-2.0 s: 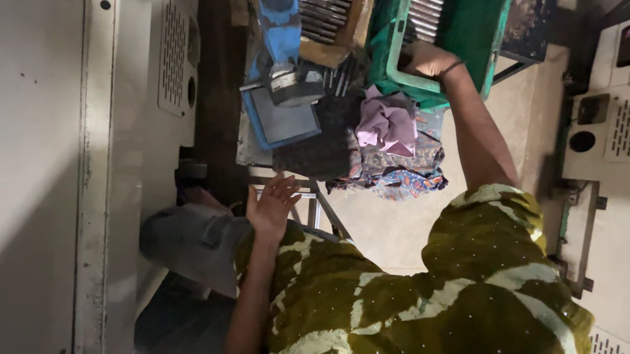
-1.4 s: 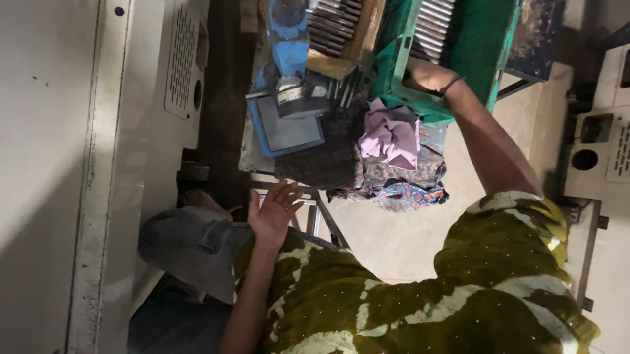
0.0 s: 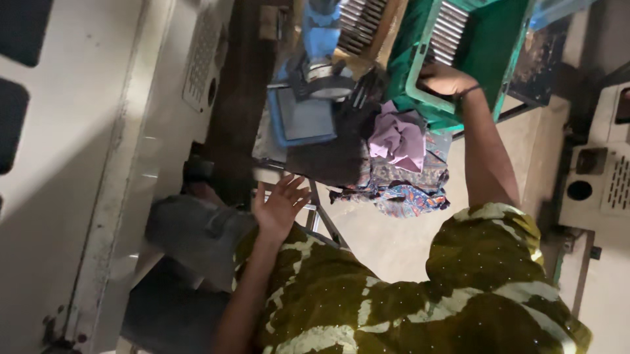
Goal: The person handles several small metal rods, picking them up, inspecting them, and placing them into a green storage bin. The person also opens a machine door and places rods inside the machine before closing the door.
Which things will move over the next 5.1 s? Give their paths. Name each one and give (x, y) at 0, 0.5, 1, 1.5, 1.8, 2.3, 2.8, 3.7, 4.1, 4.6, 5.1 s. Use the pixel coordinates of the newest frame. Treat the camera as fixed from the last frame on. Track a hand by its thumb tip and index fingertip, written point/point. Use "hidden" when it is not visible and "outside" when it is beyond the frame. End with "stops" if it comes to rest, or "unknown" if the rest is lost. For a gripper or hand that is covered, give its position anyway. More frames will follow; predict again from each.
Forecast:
small steel rod: hidden hidden (317, 287) outside outside outside outside outside outside outside outside
small steel rod: hidden hidden (322, 287) outside outside outside outside outside outside outside outside
left hand: (258, 184)/(292, 177) (220, 200)/(257, 188) (223, 301)/(256, 276) outside outside outside outside outside outside outside outside
right hand: (419, 85)/(414, 80) (528, 21)/(523, 19) (295, 266)/(285, 261) outside outside outside outside outside outside outside outside

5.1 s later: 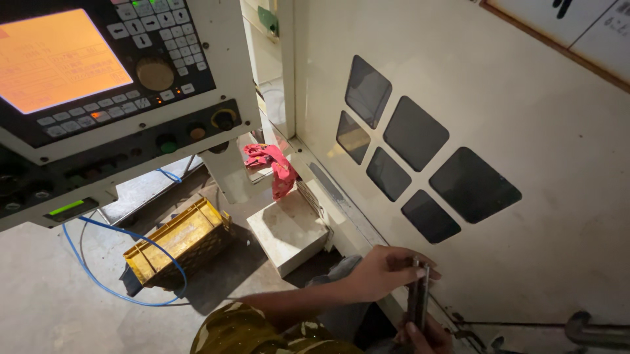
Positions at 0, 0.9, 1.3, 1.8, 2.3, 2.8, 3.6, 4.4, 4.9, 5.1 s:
small steel rod: (413, 297) (416, 285) (462, 285) (506, 319) outside (497, 298) (483, 246) (476, 289) (485, 304) (475, 308)
small steel rod: (423, 299) (425, 289) (475, 295) (519, 331) outside (510, 308) (496, 320) (513, 321) (499, 314) (484, 292)
left hand: (420, 270)/(433, 265) (423, 260)/(431, 256) (483, 273)/(495, 269) (525, 312)/(566, 305) outside (523, 287)/(537, 277) (503, 257)/(507, 254) (505, 292)/(503, 293) (500, 258)/(513, 280) (505, 324)/(511, 337)
right hand: (410, 321)/(411, 306) (420, 314)/(408, 310) (460, 323)/(444, 310) (481, 349)/(466, 336) (476, 334)/(469, 322) (481, 341)/(467, 318) (489, 343)/(491, 326) outside/(521, 323) (516, 336)/(504, 310) (507, 328)/(494, 303)

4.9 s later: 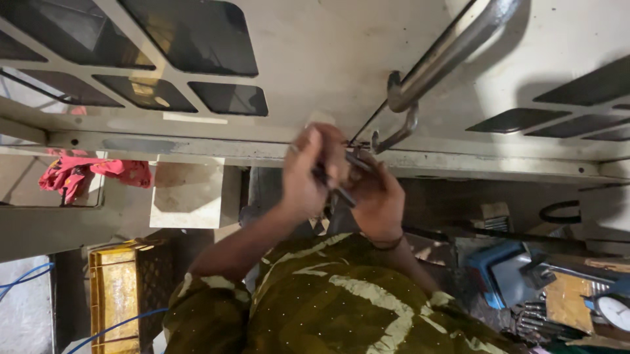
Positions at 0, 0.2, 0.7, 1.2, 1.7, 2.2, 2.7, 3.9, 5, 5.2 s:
small steel rod: (335, 187) (340, 186) (323, 132) (398, 88) (313, 84) (215, 65) (100, 40) hidden outside outside
small steel rod: (362, 164) (342, 156) (365, 170) (363, 173) (352, 165) (353, 165) (351, 168) (227, 36) outside hidden
white sliding machine door with windows and long handle: (212, 64) (212, 64) (212, 64) (233, 62) (188, 49) (131, 48) (84, 55) (2, 99) outside outside
left hand: (313, 138)/(338, 145) (364, 178)/(376, 180) (364, 124)/(374, 69) (424, 91)/(440, 44) (347, 79)/(364, 29) (243, 46)/(274, 21) (116, 11)/(150, 17) outside outside outside
right hand: (383, 169)/(363, 157) (375, 168)/(355, 156) (389, 170)/(367, 160) (384, 174)/(362, 169) (385, 172)/(363, 164) (384, 171)/(362, 162) (381, 173)/(359, 165) (268, 52)/(251, 50) outside outside

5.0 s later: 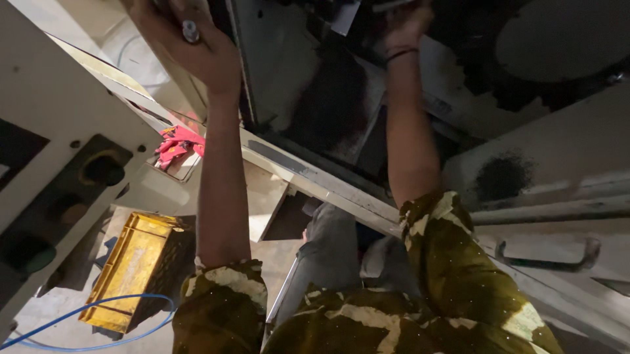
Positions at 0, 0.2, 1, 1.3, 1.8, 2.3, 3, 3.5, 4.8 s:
small steel rod: (190, 32) (193, 33) (200, 46) (213, 52) (210, 43) (209, 39) (214, 34) hidden (560, 275)
machined steel rod: hidden (400, 23) (402, 26) (388, 32) (408, 16) (407, 16) (409, 15) (523, 150) (615, 314)
white sliding machine door with windows and long handle: (172, 54) (172, 54) (172, 54) (172, 54) (172, 54) (172, 54) (172, 54) hidden (448, 155)
left hand: (184, 12)/outside (185, 10)/outside (181, 12)/outside (194, 15)/(182, 2) (190, 6)/outside (194, 8)/outside (196, 12)/outside unknown
right hand: outside (436, 5)/(410, 11) (437, 5)/(413, 16) outside/(392, 11) (401, 18)/(398, 13) (398, 19)/(404, 1) (402, 19)/(398, 26) (499, 154)/(488, 131) (605, 311)/(563, 292)

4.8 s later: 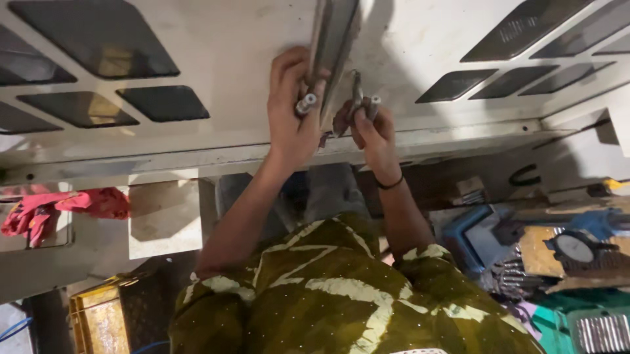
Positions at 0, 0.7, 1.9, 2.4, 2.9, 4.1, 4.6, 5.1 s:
small steel rod: (305, 104) (409, 126) (411, 38) outside hidden outside outside outside
machined steel rod: (372, 108) (508, 103) outside outside outside (625, 74) stops
machined steel rod: hidden hidden hidden hidden hidden outside (413, 6) (415, 3)
white sliding machine door with windows and long handle: (157, 69) (311, 86) stops
white sliding machine door with windows and short handle: (482, 59) (548, 77) outside (627, 44) outside stops
left hand: (318, 78)/(322, 68) (436, 125)/(417, 112) (414, 31)/(417, 25) outside unknown
right hand: (364, 111)/(344, 118) (528, 86)/(502, 91) outside outside outside outside/(619, 64) stops

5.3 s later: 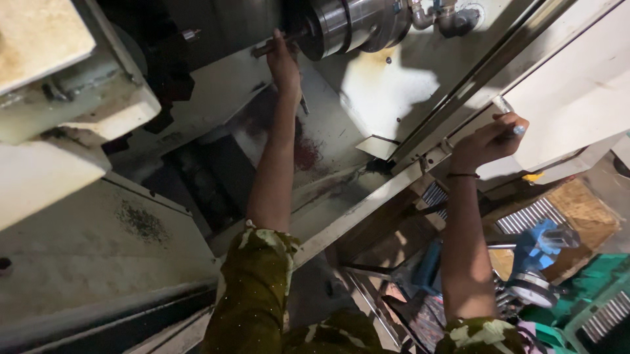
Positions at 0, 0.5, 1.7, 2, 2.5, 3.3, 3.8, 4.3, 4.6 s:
machined steel rod: (512, 133) (502, 136) (506, 122) (502, 121) (505, 119) (505, 117) (492, 125) (395, 220) (318, 281)
white sliding machine door with windows and short handle: (517, 80) (517, 80) (517, 80) (517, 80) (517, 80) (517, 80) (485, 107) (474, 206) (372, 289)
left hand: (274, 33)/(288, 34) (289, 31)/(288, 37) (284, 57)/(276, 50) (287, 60)/(277, 48) (285, 60)/(274, 47) (285, 58)/(273, 41) (333, 91)/(326, 76) (221, 343)/(204, 346) outside
right hand: (512, 118)/(499, 125) (502, 122)/(491, 130) (509, 106)/(493, 120) (506, 105)/(489, 118) (506, 104)/(489, 115) (505, 102)/(491, 116) (494, 112)/(487, 106) (390, 202)/(382, 207) (302, 267)/(305, 276)

